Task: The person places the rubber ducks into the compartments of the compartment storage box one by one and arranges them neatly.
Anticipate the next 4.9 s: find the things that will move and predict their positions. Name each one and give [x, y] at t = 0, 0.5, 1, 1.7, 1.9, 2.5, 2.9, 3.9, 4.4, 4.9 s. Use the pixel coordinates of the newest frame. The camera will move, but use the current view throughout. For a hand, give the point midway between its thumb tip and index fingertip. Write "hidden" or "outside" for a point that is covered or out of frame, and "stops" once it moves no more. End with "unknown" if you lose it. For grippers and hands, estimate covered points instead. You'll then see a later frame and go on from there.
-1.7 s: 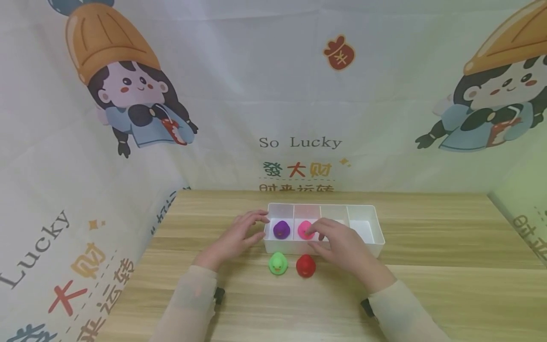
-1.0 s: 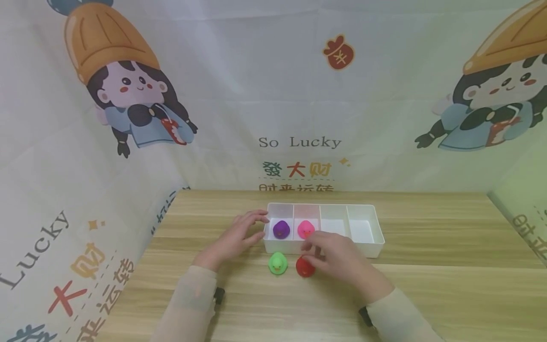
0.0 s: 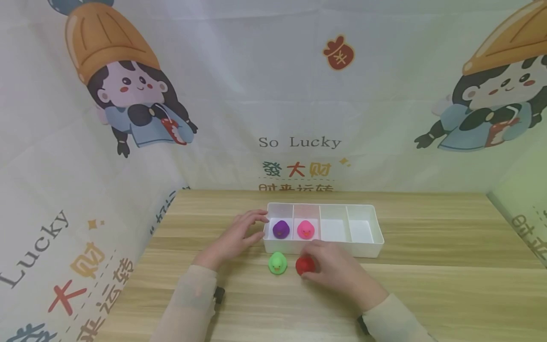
red rubber duck: [304, 266] [305, 266] [304, 266] [307, 263] [309, 260] [312, 251] [314, 248] [324, 235] [330, 230] [331, 229]
right hand: [293, 260] [293, 261] [294, 261] [297, 258] [297, 256] [301, 248] [303, 244] [312, 232] [317, 227] [319, 225]

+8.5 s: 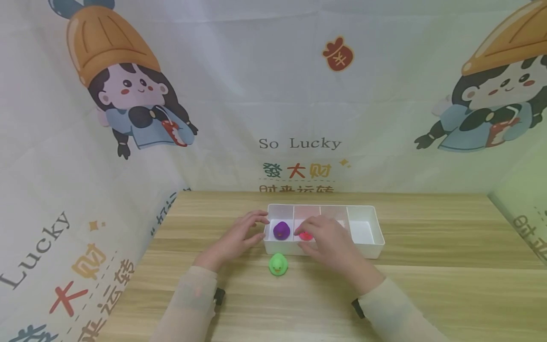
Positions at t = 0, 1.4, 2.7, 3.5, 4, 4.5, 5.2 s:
green rubber duck: [278, 265] [278, 265] [287, 263] [291, 255] [299, 248] [307, 243] [319, 239]
right hand: [290, 234] [269, 257] [277, 257] [283, 250] [291, 243] [299, 239] [309, 235]

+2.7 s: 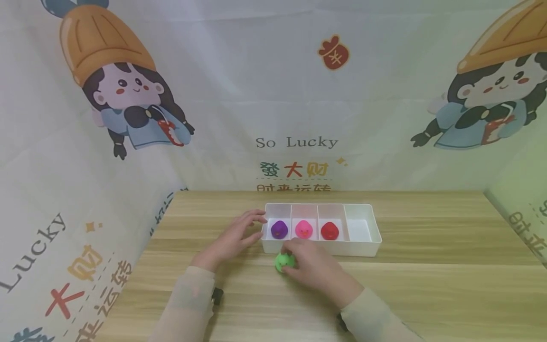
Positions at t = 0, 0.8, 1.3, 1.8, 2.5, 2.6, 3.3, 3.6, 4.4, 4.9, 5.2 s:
green rubber duck: [285, 262] [289, 254] [297, 247] [305, 242] [316, 237] [319, 235] [335, 232] [340, 230] [352, 228] [358, 228] [361, 227]
right hand: [274, 256] [281, 249] [289, 242] [297, 237] [307, 234] [309, 233] [323, 229] [328, 228] [340, 225] [345, 224] [347, 223]

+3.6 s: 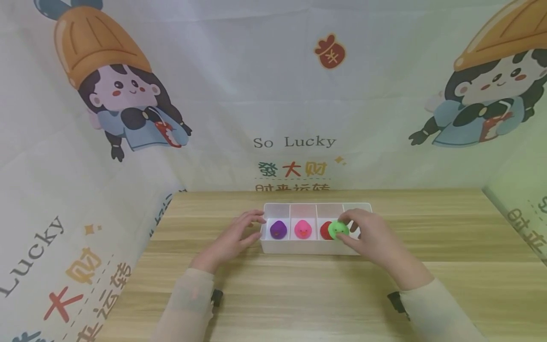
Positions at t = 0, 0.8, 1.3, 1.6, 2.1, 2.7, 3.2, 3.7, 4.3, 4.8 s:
green rubber duck: [338, 230] [350, 228] [356, 227] stops
right hand: [326, 228] [339, 225] [344, 223] [346, 222] [346, 222] stops

